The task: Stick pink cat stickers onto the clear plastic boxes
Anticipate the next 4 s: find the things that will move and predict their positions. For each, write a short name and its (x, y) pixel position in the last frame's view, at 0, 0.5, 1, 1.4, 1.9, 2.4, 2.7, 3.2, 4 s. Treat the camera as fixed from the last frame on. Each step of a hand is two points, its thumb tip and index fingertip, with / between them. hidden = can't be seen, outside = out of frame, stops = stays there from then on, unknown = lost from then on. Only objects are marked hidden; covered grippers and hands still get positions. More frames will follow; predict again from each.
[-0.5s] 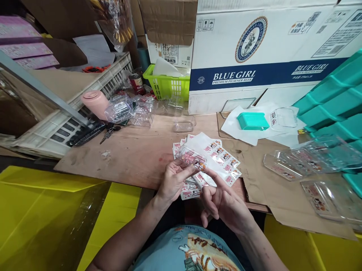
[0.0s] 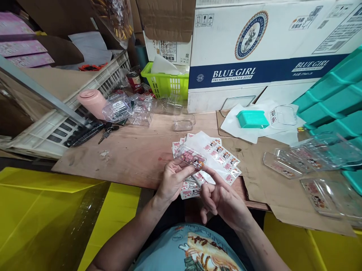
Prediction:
clear plastic box: (190, 158) (190, 159) (191, 158) (191, 158) (190, 157) (189, 157) (189, 158) (194, 151) (294, 130)
sticker sheet with white backing: (212, 157) (212, 157) (212, 157) (212, 157) (212, 157) (212, 157) (212, 157) (212, 157) (210, 164)
left hand: (197, 167)/(195, 158) (196, 166)/(195, 157) (196, 166)/(194, 156) (196, 165)/(195, 156) (196, 165)/(194, 155) (195, 165)/(194, 156) (185, 157)/(189, 157) (191, 157)/(193, 154) (205, 160)/(200, 143)
right hand: (220, 188)/(202, 166) (218, 187)/(201, 166) (212, 182)/(203, 164) (215, 185)/(205, 164) (213, 180)/(202, 164) (212, 179)/(201, 163) (207, 180)/(199, 163) (201, 181)/(203, 159) (221, 148)/(227, 143)

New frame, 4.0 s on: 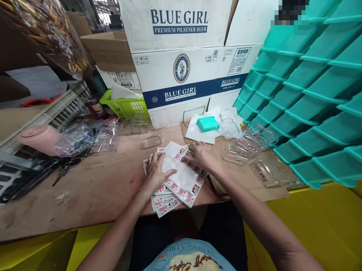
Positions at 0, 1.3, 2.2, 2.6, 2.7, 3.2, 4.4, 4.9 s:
clear plastic box: (150, 142) (150, 142) (150, 142) (149, 141) (152, 138) (179, 167) (173, 168) (171, 168)
sticker sheet with white backing: (181, 172) (173, 172) (170, 177) (163, 177) stops
pink cat sticker: hidden hidden (177, 154) (179, 137) (189, 128) (191, 126) (174, 170) (173, 170)
left hand: (175, 170)/(168, 155) (172, 160)/(172, 159) (175, 169)/(177, 153) (160, 142)/(156, 143) (161, 141)/(161, 143) (187, 178)/(188, 167) (181, 177)/(179, 170) (180, 178)/(178, 170)
right hand: (186, 155)/(190, 149) (173, 158)/(172, 160) (183, 146)/(183, 147) (186, 148)/(186, 135) (181, 156)/(191, 132) (175, 165)/(191, 132) (207, 184)/(184, 174) (204, 183)/(184, 172)

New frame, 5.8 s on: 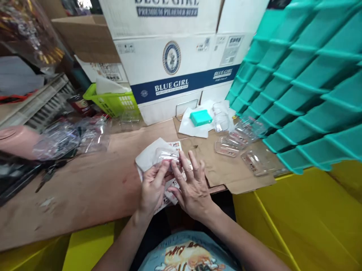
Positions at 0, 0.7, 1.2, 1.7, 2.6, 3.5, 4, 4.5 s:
clear plastic box: (167, 157) (224, 117) (231, 119) stops
sticker sheet with white backing: (159, 162) (172, 170) (166, 165) (170, 171) (159, 169) (154, 171) (151, 169) (151, 169)
pink cat sticker: (169, 162) (209, 133) (230, 118) stops
pink cat sticker: hidden hidden hidden (166, 155) (180, 141) (167, 149) (150, 155) (137, 167)
left hand: (168, 163)/(172, 161) (161, 157)/(154, 149) (154, 152)/(149, 147) (161, 157)/(162, 155) (164, 159)/(164, 147) (158, 165)/(152, 144) (104, 140)/(91, 140) (98, 135)/(98, 140)
right hand: (174, 186)/(177, 160) (209, 125)/(211, 121) (172, 146)/(173, 146) (168, 148)/(166, 147) (181, 140)/(181, 144) (176, 150)/(170, 150) (161, 173)/(155, 152) (150, 189)/(141, 166)

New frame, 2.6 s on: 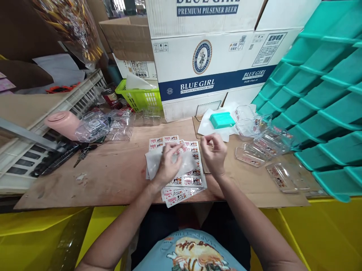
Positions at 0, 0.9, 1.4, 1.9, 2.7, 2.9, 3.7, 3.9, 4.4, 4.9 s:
clear plastic box: hidden hidden hidden hidden (137, 153) (137, 152) (163, 167) (171, 165) (179, 167) (177, 165)
stack of clear plastic boxes: (120, 126) (120, 126) (117, 122) (118, 126) (153, 145) (151, 144) (149, 129) stops
pink cat sticker: (201, 141) (190, 148) (172, 151) (160, 160) (161, 115) (156, 115) (176, 151) (181, 157) (185, 166) (187, 164)
left hand: (182, 157)/(183, 145) (176, 162)/(174, 141) (128, 131)/(118, 129) (124, 126)/(124, 130) (137, 159)/(137, 157) (135, 158)/(134, 157) (157, 162)/(157, 161) (167, 164)/(167, 162) (179, 169)/(177, 165) (176, 167)/(175, 158)
right hand: (202, 140)/(202, 145) (199, 150)/(193, 148) (181, 169)/(178, 149) (169, 183)/(163, 160) (148, 156)/(164, 116) (142, 156)/(157, 117) (193, 185)/(184, 157) (206, 193)/(188, 163) (217, 200)/(192, 171) (222, 199)/(195, 169)

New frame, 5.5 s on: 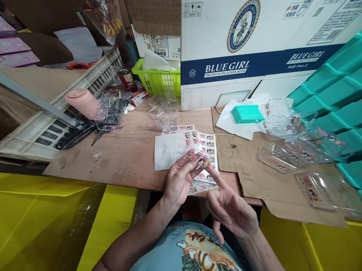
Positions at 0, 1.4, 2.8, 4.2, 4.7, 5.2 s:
clear plastic box: (195, 159) (197, 160) (198, 157) (202, 160) stops
left hand: (196, 163)/(195, 154) (197, 164)/(195, 156) (198, 164)/(196, 157) (199, 165)/(196, 159) (203, 168)/(200, 162) (202, 167)/(198, 159)
right hand: (235, 197)/(207, 167) (230, 185)/(208, 165) (214, 182)/(209, 162) (221, 178)/(224, 160) (219, 176)/(218, 165) (217, 177)/(214, 174)

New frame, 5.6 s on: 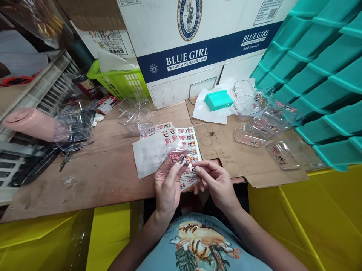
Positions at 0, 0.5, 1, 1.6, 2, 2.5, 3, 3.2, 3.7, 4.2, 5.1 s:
clear plastic box: (179, 157) (181, 158) (181, 162) (182, 162) (183, 163) (187, 164) (184, 164) (182, 165) stops
pink cat sticker: (180, 158) (183, 160) (184, 159) (184, 159) (186, 160) (189, 161) (187, 159) (185, 160) (183, 160) (193, 170) (188, 163)
left hand: (181, 164)/(177, 157) (185, 165)/(182, 160) (171, 152)/(179, 151) (171, 155)/(178, 153) (173, 156)/(178, 154) (175, 157)/(180, 155) (173, 156)/(178, 154) stops
right hand: (198, 168)/(194, 167) (197, 161)/(195, 163) (194, 161)/(196, 164) (195, 158)/(198, 164) (196, 160)/(200, 167) (197, 158)/(201, 165) (196, 159)/(200, 165) (194, 157)/(198, 164) (192, 163)/(191, 167) (206, 177)/(205, 178) (199, 160)/(201, 162)

